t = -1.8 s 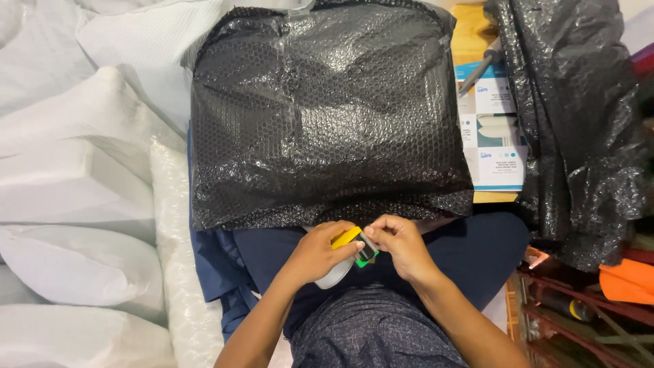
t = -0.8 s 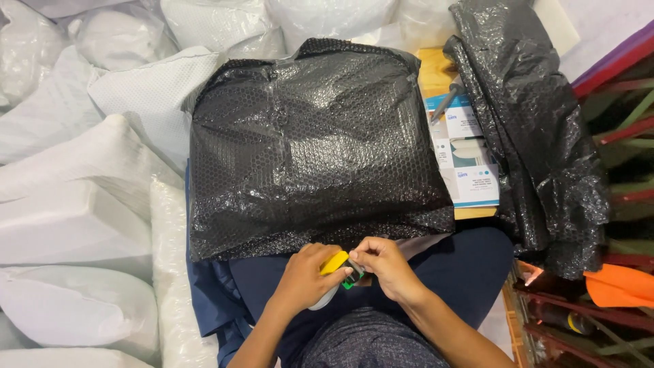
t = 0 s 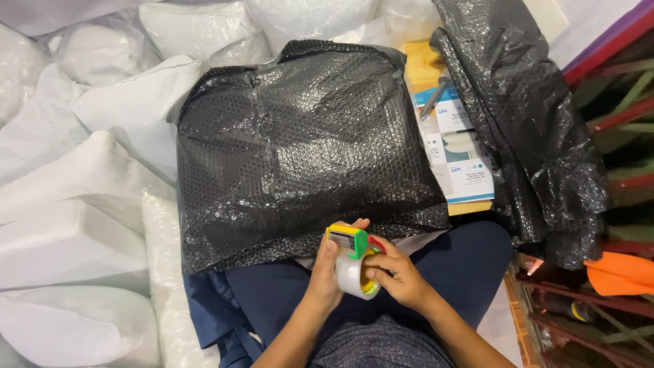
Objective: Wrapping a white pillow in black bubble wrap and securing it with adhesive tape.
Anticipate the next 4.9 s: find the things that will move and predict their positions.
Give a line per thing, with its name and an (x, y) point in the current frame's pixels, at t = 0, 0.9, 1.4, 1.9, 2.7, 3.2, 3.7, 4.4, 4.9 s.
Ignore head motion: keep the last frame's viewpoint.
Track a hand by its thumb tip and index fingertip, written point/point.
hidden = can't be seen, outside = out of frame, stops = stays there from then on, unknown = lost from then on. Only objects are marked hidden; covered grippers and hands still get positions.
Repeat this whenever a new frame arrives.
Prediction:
tape dispenser with clear tape roll: (356, 266) (465, 163) (466, 157) stops
short strip of clear tape: hidden hidden hidden (392, 242) (357, 247) (347, 250) (342, 268) (350, 259) (352, 249)
left hand: (331, 243)/(351, 224) (322, 258)/(334, 240) (342, 262)/(343, 241) (400, 256)/(396, 245) (341, 240)/(347, 238) (334, 243)/(338, 247) (339, 264)/(340, 261) (335, 266)/(322, 245) (302, 234)/(301, 233)
right hand: (369, 275)/(364, 268) (469, 168)/(469, 168) (462, 178)/(463, 169) (397, 235)/(387, 211) (397, 260)/(361, 233) (356, 251)/(355, 256) (342, 266)/(342, 268) (358, 261)/(357, 257) (352, 260)/(355, 248)

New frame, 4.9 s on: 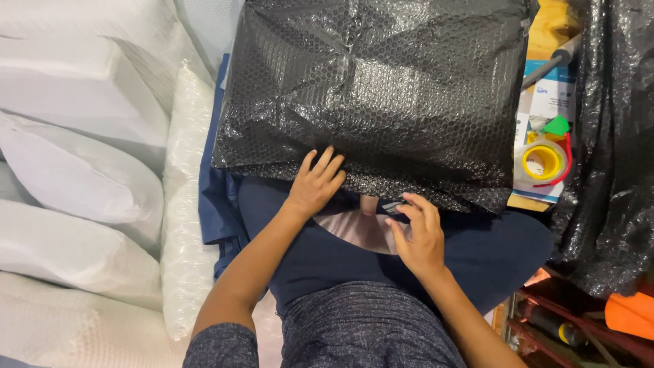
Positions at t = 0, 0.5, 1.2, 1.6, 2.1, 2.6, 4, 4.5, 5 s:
pillow wrapped in black bubble wrap: (374, 82) (374, 77) (373, 76) (373, 77) (371, 77) (367, 75) (364, 68) stops
short strip of clear tape: (393, 208) (376, 176) (384, 164) (386, 161) (379, 158) (382, 137) (363, 153) (362, 147) (361, 145)
left hand: (342, 173)/(342, 172) (341, 164)/(342, 163) (345, 159)/(349, 150) (349, 159)/(345, 158) (347, 156)/(343, 155) (355, 152)/(348, 150) (354, 146)/(347, 145) (354, 143)/(347, 144) (357, 142)/(349, 133)
right hand: (387, 218)/(399, 208) (385, 179)/(380, 174) (390, 166)/(388, 161) (388, 167)/(391, 159) (380, 162)/(383, 157) (380, 154)/(388, 137) (369, 151)/(371, 148) (368, 146)/(372, 145) (366, 144)/(375, 143)

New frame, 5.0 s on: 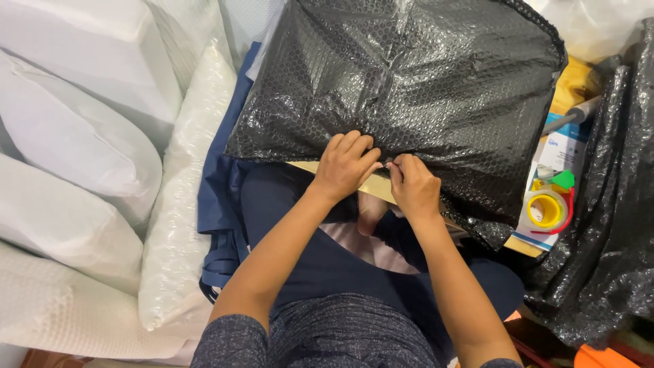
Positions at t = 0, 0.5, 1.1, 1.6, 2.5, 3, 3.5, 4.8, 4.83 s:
short strip of clear tape: (385, 165) (388, 164) (394, 164) (394, 166) (396, 161) (395, 161) (403, 168) hidden hidden
left hand: (384, 161)/(377, 151) (385, 162)/(386, 147) (379, 165)/(395, 153) (370, 164)/(391, 156) (390, 160)/(387, 155) (387, 158)/(382, 153) (391, 158)/(382, 154) (438, 192)/(431, 189) (438, 192)/(431, 188)
right hand: (389, 164)/(397, 165) (391, 164)/(400, 165) (395, 166)/(417, 168) (396, 169)/(422, 173) (404, 164)/(419, 169) (407, 160)/(417, 168) (413, 179)/(420, 173) (502, 205)/(520, 202) (503, 207)/(521, 204)

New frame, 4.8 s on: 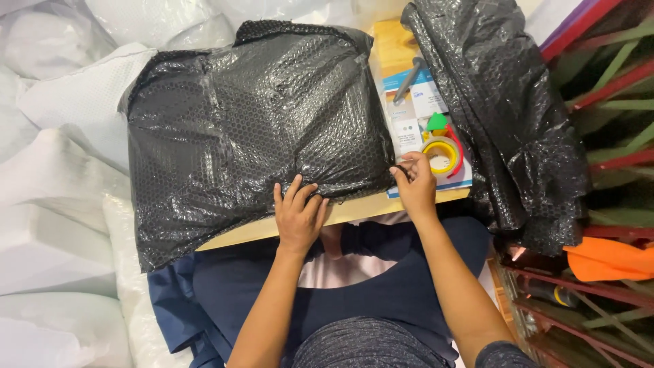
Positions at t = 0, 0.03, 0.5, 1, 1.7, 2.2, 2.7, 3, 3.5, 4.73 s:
tape dispenser with clear tape roll: (440, 150) (440, 150) (442, 149) (427, 176) (322, 272) (319, 283) (322, 281) (319, 284) (318, 289) (314, 291)
left hand: (327, 197)/(320, 199) (327, 197)/(320, 198) (334, 229)/(327, 217) (327, 253)/(322, 233) (319, 271)/(307, 235) (316, 258)/(318, 239) (317, 260)/(324, 245) (316, 263)/(325, 248) (316, 268)/(323, 247) (318, 272)/(323, 264)
right hand: (393, 170)/(403, 159) (394, 171)/(404, 160) (445, 160)/(466, 144) (436, 183)/(451, 171) (327, 251)/(327, 230) (321, 251)/(327, 249) (330, 246)/(338, 248) (339, 240)/(343, 244) (334, 244)/(338, 250) (328, 262)/(332, 259)

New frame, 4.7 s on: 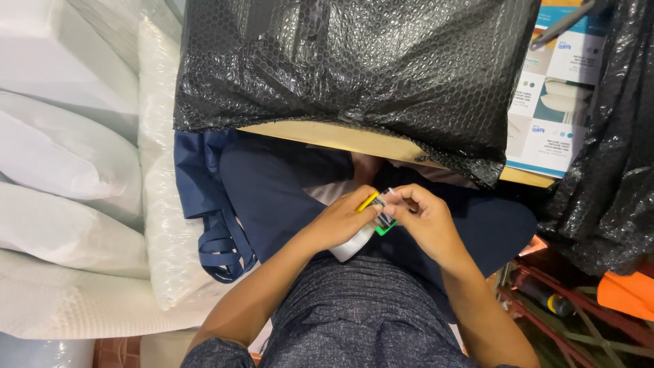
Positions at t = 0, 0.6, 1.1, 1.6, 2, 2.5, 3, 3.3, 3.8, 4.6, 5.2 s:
tape dispenser with clear tape roll: (361, 227) (361, 226) (365, 211) (391, 198) (403, 211) (434, 208) (540, 159) (571, 105) (563, 104) (573, 116) (573, 116)
short strip of clear tape: hidden hidden hidden hidden (398, 182) hidden hidden hidden hidden (461, 193) (429, 207)
left hand: (380, 212)/(382, 204) (381, 210)/(383, 202) (383, 201)/(385, 186) (398, 200)/(397, 175) (400, 214)/(406, 187) (427, 170)/(451, 161) (449, 178)/(467, 121) (356, 194)/(361, 160) (351, 202)/(359, 179) (460, 197)/(461, 193) (433, 210)/(452, 147)
right hand: (387, 204)/(390, 202) (395, 194)/(396, 202) (396, 188)/(401, 198) (397, 183)/(408, 190) (401, 176)/(407, 182) (430, 220)/(426, 210) (542, 168)/(534, 165) (567, 113)/(564, 108) (563, 107)/(560, 111) (458, 193)/(467, 162) (492, 227)/(438, 191)

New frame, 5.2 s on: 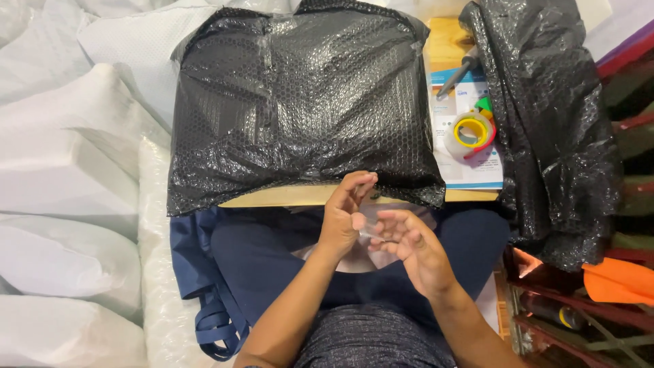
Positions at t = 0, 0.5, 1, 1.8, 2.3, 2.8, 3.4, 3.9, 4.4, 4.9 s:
short strip of clear tape: (369, 227) (384, 227) (392, 213) (382, 215) (373, 209) (370, 206) (379, 217) (391, 224) (468, 222) (457, 180)
left hand: (363, 226)/(373, 176) (381, 230)/(378, 186) (387, 213)/(388, 208) (378, 210)/(383, 202) (372, 206)/(376, 203) (367, 202)/(371, 196) (378, 216)/(379, 211) (393, 224)/(394, 218) (389, 207)/(397, 185) (435, 202)/(433, 167)
right hand: (420, 230)/(381, 213) (392, 221)/(390, 222) (410, 210)/(410, 193) (385, 210)/(385, 213) (371, 209)/(373, 209) (376, 208)/(375, 203) (383, 219)/(381, 210) (392, 228)/(391, 226) (450, 229)/(474, 233) (452, 186)/(468, 182)

